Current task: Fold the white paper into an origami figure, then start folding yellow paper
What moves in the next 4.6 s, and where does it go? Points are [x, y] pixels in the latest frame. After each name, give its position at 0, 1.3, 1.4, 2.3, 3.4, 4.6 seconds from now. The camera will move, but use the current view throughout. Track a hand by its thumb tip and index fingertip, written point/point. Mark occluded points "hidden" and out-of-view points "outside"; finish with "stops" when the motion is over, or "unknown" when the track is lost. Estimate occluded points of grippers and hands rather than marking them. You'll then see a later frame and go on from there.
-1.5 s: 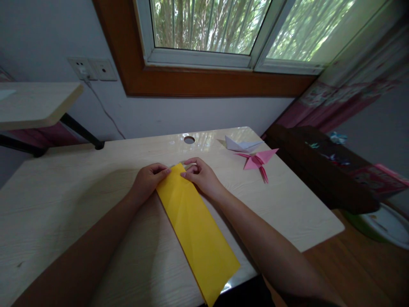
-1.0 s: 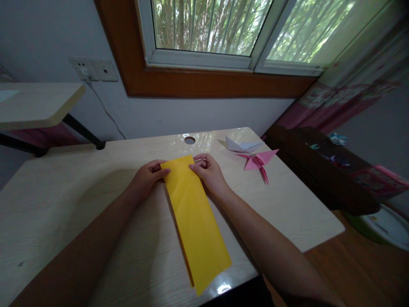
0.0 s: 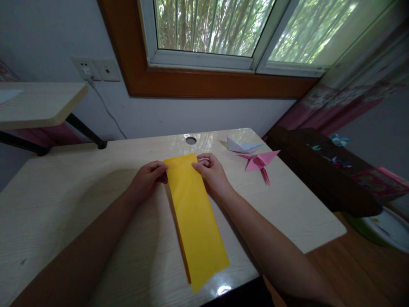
yellow paper sheet: [194, 217] [200, 228] [200, 229] [192, 219] [176, 186] [193, 172]
left hand: [169, 167]/[168, 171] [172, 170]/[174, 171] [175, 174]/[175, 176] [168, 170]/[165, 172] [144, 158]/[142, 159] [157, 167]/[154, 167]
right hand: [194, 164]/[199, 159] [182, 180]/[185, 169] [181, 183]/[183, 172] [184, 184]/[188, 174] [213, 180]/[218, 172] [175, 193]/[168, 177]

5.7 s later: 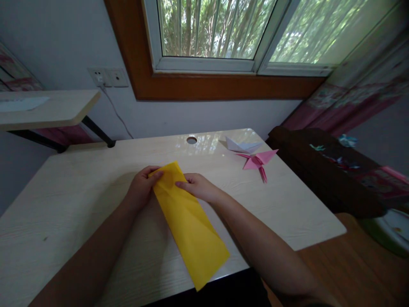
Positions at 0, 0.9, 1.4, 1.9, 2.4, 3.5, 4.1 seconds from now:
yellow paper sheet: [188, 220] [201, 226] [202, 230] [197, 229] [199, 232] stops
left hand: [165, 172]/[164, 170] [170, 179]/[171, 173] [173, 183]/[175, 174] [168, 179]/[169, 171] [170, 182]/[172, 173] stops
right hand: [175, 184]/[175, 188] [182, 170]/[183, 176] [178, 174]/[180, 180] [181, 172]/[179, 177] [181, 174]/[179, 178] [178, 175]/[179, 176] [178, 174]/[181, 171]

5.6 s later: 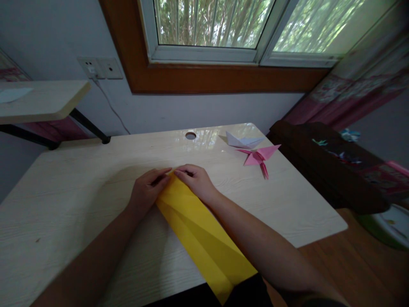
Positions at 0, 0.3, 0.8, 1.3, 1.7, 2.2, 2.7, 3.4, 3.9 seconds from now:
yellow paper sheet: [201, 235] [195, 225] [191, 221] [183, 218] [181, 221] [184, 223] [188, 214] [187, 194] [179, 215]
left hand: [169, 178]/[171, 170] [168, 177]/[166, 163] [168, 175]/[172, 171] [159, 168]/[163, 170] [154, 166]/[155, 166] [156, 167]/[156, 169] [173, 181]/[176, 181] [176, 184]/[178, 186] [177, 182]/[178, 178]
right hand: [176, 172]/[172, 173] [185, 163]/[181, 166] [188, 161]/[185, 163] [178, 169]/[178, 174] [177, 171]/[176, 177] [181, 167]/[177, 174] [187, 161]/[186, 169] [204, 152]/[200, 161] [183, 162]/[182, 171]

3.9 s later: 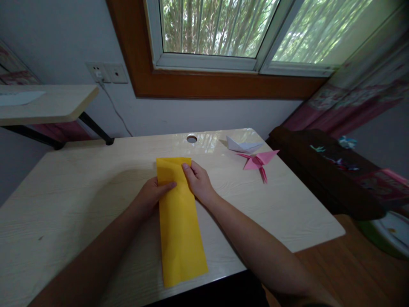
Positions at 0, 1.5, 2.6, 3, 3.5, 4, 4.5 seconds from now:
yellow paper sheet: [179, 217] [177, 188] [192, 168] [190, 166] [185, 164] [187, 162] [189, 151]
left hand: [178, 184]/[179, 180] [173, 181]/[174, 176] [176, 185]/[176, 185] [170, 179]/[170, 182] [157, 171]/[156, 165] [149, 164]/[145, 160] [166, 179]/[165, 173]
right hand: [185, 165]/[183, 174] [184, 167]/[184, 172] [207, 154]/[205, 159] [208, 154]/[206, 160] [206, 155]/[205, 160] [210, 155]/[210, 160] [201, 157]/[205, 159]

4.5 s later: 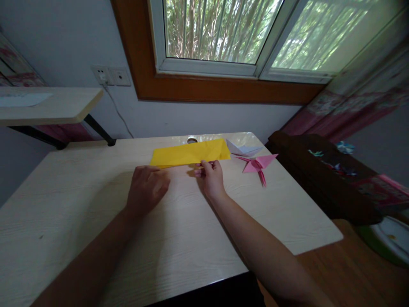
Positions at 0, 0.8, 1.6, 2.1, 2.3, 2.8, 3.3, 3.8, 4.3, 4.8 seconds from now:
yellow paper sheet: [190, 153] [167, 164] [144, 161] [152, 167] [156, 167] [172, 160] [166, 160] [168, 164] [178, 165] [180, 165]
left hand: [167, 180]/[166, 175] [162, 171]/[170, 174] [140, 167]/[142, 168] [145, 164]/[149, 172] [151, 165]/[151, 176] [155, 170]/[153, 168] [142, 167]/[135, 158] [159, 182]/[165, 176] [174, 192]/[179, 181] [176, 196]/[179, 181]
right hand: [202, 159]/[206, 161] [179, 178]/[174, 184] [191, 173]/[191, 161] [186, 174]/[184, 174] [185, 174]/[185, 177] [197, 167]/[204, 158] [188, 177]/[185, 176] [189, 178]/[186, 178] [195, 201]/[183, 185] [193, 189]/[193, 189]

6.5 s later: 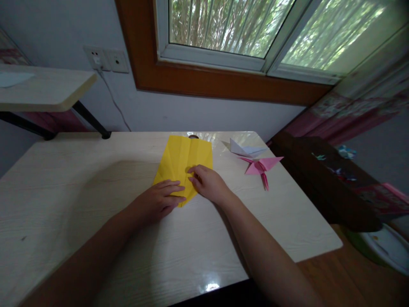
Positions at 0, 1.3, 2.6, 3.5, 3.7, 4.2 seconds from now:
left hand: [175, 204]/[187, 202] [175, 211]/[185, 211] [177, 207]/[188, 203] [176, 209]/[184, 211] stops

